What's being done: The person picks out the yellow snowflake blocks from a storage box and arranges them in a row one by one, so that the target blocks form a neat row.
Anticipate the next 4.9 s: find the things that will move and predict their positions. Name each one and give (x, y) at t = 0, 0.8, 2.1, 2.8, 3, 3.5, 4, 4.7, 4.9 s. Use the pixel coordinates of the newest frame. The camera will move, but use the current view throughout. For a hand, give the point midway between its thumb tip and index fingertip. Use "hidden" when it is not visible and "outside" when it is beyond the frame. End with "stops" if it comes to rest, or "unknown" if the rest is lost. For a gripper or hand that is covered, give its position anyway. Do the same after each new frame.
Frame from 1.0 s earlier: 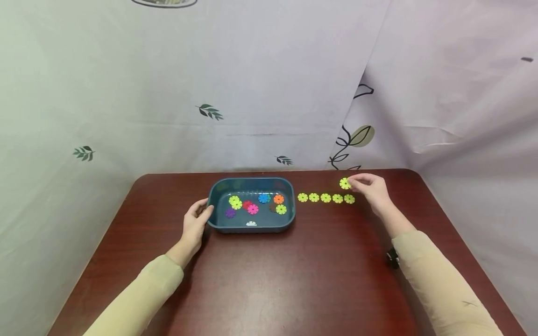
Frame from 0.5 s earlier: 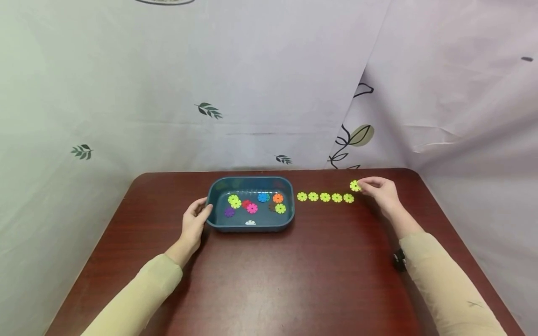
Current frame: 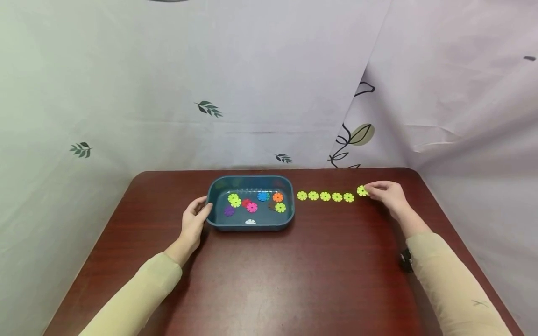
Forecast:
right hand: (363, 188) (363, 195) (362, 196) (356, 188) (350, 186) (331, 184) (317, 182) (297, 186) (291, 187)

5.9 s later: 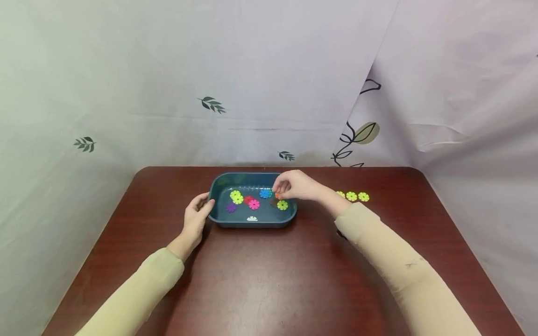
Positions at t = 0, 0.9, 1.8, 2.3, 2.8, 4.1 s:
yellow snowflake block: (282, 205) (282, 206) (272, 210) (272, 208) (270, 204) (275, 184)
right hand: (273, 196) (273, 206) (267, 212) (267, 210) (265, 207) (269, 185)

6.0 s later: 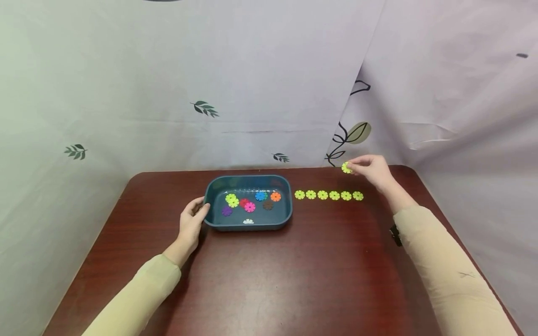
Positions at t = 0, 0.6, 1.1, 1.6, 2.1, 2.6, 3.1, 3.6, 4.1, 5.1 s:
yellow snowflake block: (347, 168) (365, 178) (370, 188) (371, 193) (370, 195) (371, 196) (371, 196) (371, 196) (371, 196) hidden
right hand: (347, 164) (366, 176) (369, 186) (371, 191) (370, 194) (370, 194) (371, 191) (369, 186) (359, 180) (319, 170)

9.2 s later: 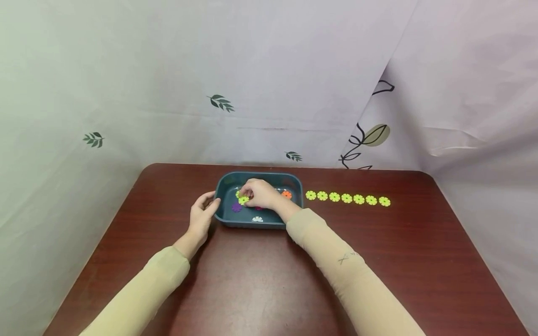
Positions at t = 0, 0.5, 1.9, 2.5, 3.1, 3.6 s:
yellow snowflake block: (244, 200) (244, 200) (246, 193) (258, 187) (277, 178) (293, 173)
right hand: (237, 202) (236, 203) (238, 192) (250, 183) (271, 173) (288, 167)

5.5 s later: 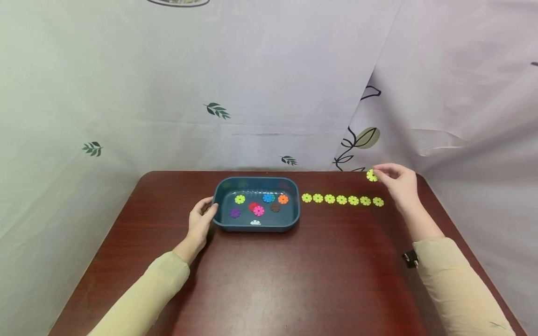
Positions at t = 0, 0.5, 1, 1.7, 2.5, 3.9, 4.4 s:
yellow snowflake block: (372, 175) (387, 183) (395, 195) (394, 202) stops
right hand: (373, 170) (388, 178) (395, 191) (394, 199) (394, 199) (394, 195) (382, 189)

